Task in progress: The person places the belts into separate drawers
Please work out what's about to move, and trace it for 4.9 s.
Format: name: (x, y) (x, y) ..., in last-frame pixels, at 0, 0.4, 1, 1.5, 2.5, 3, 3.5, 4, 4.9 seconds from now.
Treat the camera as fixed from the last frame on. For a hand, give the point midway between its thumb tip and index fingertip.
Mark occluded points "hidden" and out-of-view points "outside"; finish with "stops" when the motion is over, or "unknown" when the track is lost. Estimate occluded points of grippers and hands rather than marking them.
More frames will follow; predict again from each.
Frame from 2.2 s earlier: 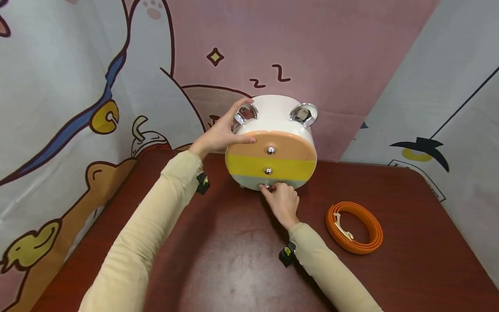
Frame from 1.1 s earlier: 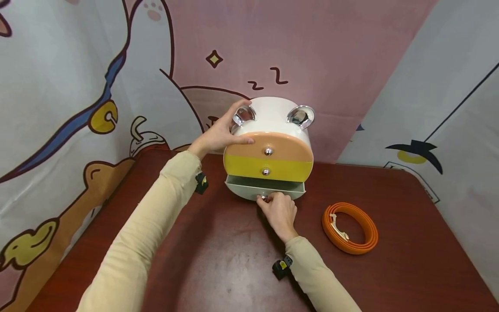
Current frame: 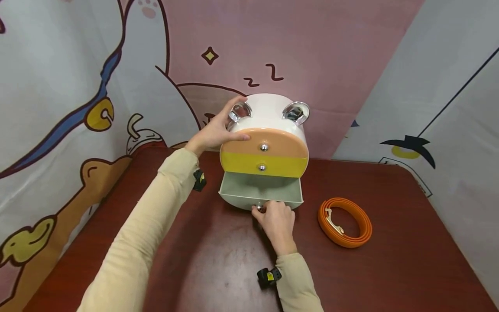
pale green drawer with silver knob: (260, 190) (261, 194) (260, 198) stops
right hand: (264, 214) (265, 223) (264, 233) (264, 236) (288, 211) (306, 209) (321, 209) (336, 202) (351, 198)

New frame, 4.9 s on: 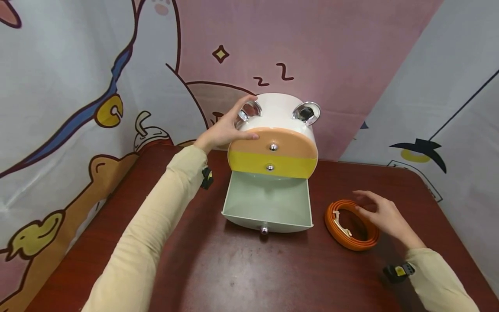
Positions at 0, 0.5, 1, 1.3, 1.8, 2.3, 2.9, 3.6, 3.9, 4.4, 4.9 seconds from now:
coiled orange belt: (352, 225) (352, 225) (352, 225) (353, 225) (346, 224) (342, 220) (344, 209) (343, 198) (338, 197) (326, 198) (310, 199)
right hand: (360, 200) (367, 204) (367, 209) (367, 210) (361, 208) (358, 204) (363, 195) (367, 187) (362, 186) (350, 186) (334, 188)

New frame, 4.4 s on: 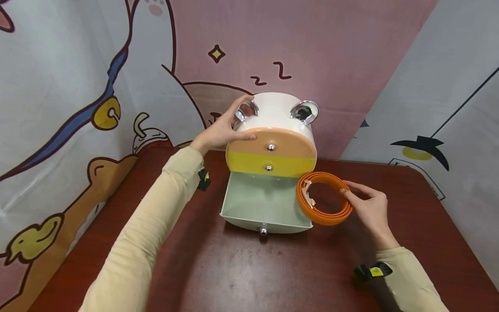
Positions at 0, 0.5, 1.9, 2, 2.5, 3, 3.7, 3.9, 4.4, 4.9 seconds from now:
coiled orange belt: (325, 198) (309, 199) (275, 198) (273, 198) (272, 200) (272, 201) (277, 198) stops
right hand: (349, 186) (333, 187) (296, 184) (293, 184) (289, 186) (285, 186) (283, 196) (284, 205) (280, 219) (275, 231)

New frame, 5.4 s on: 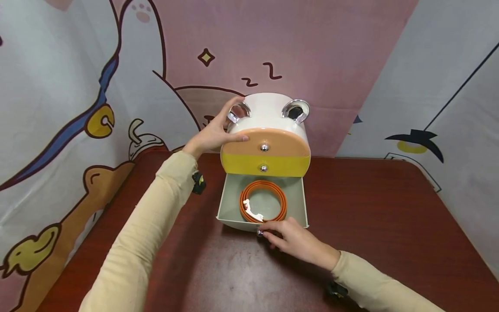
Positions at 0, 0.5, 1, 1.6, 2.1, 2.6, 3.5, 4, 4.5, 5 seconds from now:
pale green drawer with silver knob: (262, 203) (262, 203) (264, 201) (263, 198) (262, 195) (264, 192) (263, 189) (264, 188) (264, 186) (264, 183)
right hand: (265, 234) (264, 237) (265, 233) (264, 224) (263, 215) (264, 208) (265, 203) (265, 199) (266, 194) (266, 190)

